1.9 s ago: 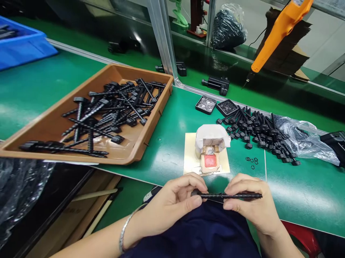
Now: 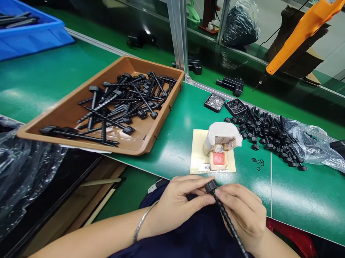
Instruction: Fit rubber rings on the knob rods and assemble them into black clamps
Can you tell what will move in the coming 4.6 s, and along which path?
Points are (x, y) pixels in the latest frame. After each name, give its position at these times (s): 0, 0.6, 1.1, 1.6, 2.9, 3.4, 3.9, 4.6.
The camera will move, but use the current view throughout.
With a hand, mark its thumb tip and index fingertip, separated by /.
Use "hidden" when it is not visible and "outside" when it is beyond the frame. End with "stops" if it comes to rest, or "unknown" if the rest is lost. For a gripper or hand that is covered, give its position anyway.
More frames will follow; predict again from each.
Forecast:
black threaded knob rod: (226, 216) (215, 228) (214, 232) (214, 229) hidden hidden hidden hidden
small black rubber ring: hidden hidden hidden hidden hidden (255, 160) (256, 182) (258, 188)
left hand: (215, 199)/(219, 182) (205, 204)/(217, 197) (208, 215)/(213, 213) (210, 215)/(215, 209) unknown
right hand: (222, 197)/(211, 192) (201, 214)/(207, 193) (215, 212)/(208, 207) (215, 213)/(207, 202) (262, 145)/(257, 146) (259, 159)/(257, 162) (254, 182)/(255, 181) (254, 193)/(259, 185)

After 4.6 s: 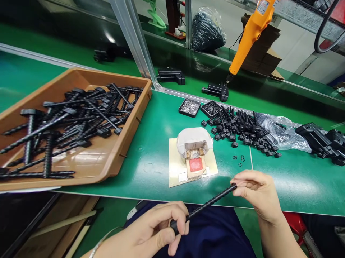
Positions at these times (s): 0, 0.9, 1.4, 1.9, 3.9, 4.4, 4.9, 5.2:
black threaded knob rod: (204, 206) (213, 214) (209, 223) (196, 232) hidden hidden hidden hidden
small black rubber ring: (234, 186) (193, 224) hidden hidden hidden hidden hidden hidden
small black rubber ring: hidden hidden hidden (235, 158) (235, 158) (235, 157) (232, 182) (229, 196)
left hand: (174, 233)/(176, 243) (180, 234)/(186, 228) (194, 206)/(196, 199) (181, 205)/(192, 200) unknown
right hand: (230, 193)/(235, 184) (189, 251)/(189, 225) (196, 207)/(189, 203) (179, 231)/(188, 197) (242, 136)/(240, 137) (237, 156)/(234, 158) (231, 185)/(234, 186) (224, 203)/(231, 190)

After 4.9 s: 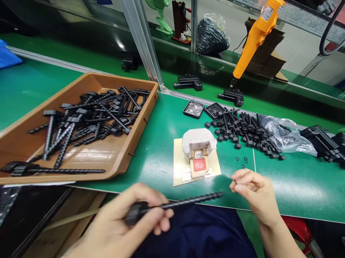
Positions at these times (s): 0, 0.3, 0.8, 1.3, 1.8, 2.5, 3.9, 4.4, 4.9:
black threaded knob rod: hidden (193, 207) (194, 208) (210, 214) (220, 230) (196, 237) (256, 118) hidden hidden
small black rubber ring: (235, 182) (231, 195) (227, 198) hidden hidden hidden hidden hidden hidden
right hand: (234, 186)/(236, 186) (227, 203)/(233, 190) (217, 218)/(227, 197) (190, 236)/(194, 212) (193, 222)/(187, 219) (184, 233)/(192, 206) (248, 130)/(253, 131) (245, 136)/(243, 137) (247, 159)/(245, 160)

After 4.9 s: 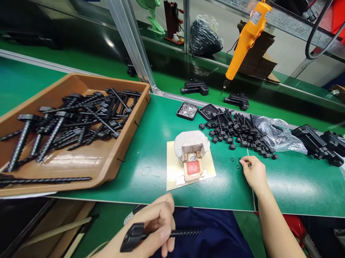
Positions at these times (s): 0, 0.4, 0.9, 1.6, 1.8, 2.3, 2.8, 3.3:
black threaded knob rod: (163, 234) (182, 213) (180, 215) (206, 226) (207, 228) (217, 230) (195, 233) (189, 246)
small black rubber ring: (242, 161) (224, 189) (221, 198) (191, 223) (181, 231) hidden hidden hidden
left hand: (172, 222)/(165, 241) (172, 217)/(167, 220) (173, 220)/(171, 224) (178, 227)/(178, 227) (180, 251)/(183, 224) (191, 224)/(181, 214) (181, 214)/(184, 207) (184, 228)/(188, 221)
right hand: (242, 160)/(240, 161) (224, 194)/(224, 196) (220, 207)/(224, 196) (186, 240)/(186, 224) (176, 252)/(173, 234) (190, 219)/(183, 217) (199, 212)/(188, 203) (183, 231)/(186, 220)

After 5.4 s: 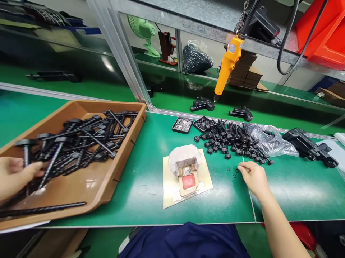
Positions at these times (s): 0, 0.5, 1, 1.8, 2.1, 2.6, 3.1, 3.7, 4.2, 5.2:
black threaded knob rod: hidden (100, 238) (150, 249) (180, 239) (204, 225) (208, 221) (205, 234) (183, 255) outside (231, 149)
small black rubber ring: (237, 171) (228, 180) (204, 212) (187, 238) hidden hidden hidden hidden hidden hidden
right hand: (240, 165)/(238, 167) (229, 179)/(230, 181) (200, 224)/(204, 209) outside/(181, 237) (192, 253)/(197, 224) (195, 248)/(194, 221) (193, 224)/(181, 224) outside/(181, 222) (185, 251)/(182, 241) (229, 171)/(229, 168)

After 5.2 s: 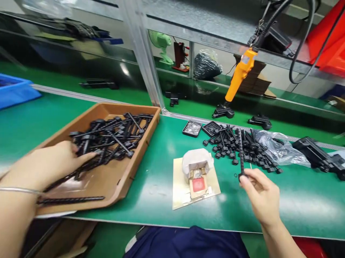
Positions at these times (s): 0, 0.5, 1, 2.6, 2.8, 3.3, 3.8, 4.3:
black threaded knob rod: (241, 154) (246, 138) hidden hidden hidden hidden hidden hidden
black threaded knob rod: hidden hidden (174, 227) (199, 237) (208, 240) (214, 237) (205, 244) (196, 252)
small black rubber ring: (242, 182) (242, 182) (242, 183) (222, 227) hidden hidden hidden hidden
right hand: (239, 176)/(238, 173) (242, 137)/(244, 139) (244, 181)/(242, 184) (218, 255)/(221, 218) outside/(201, 245) outside/(186, 251) (209, 232)/(196, 224) (200, 241)/(197, 217)

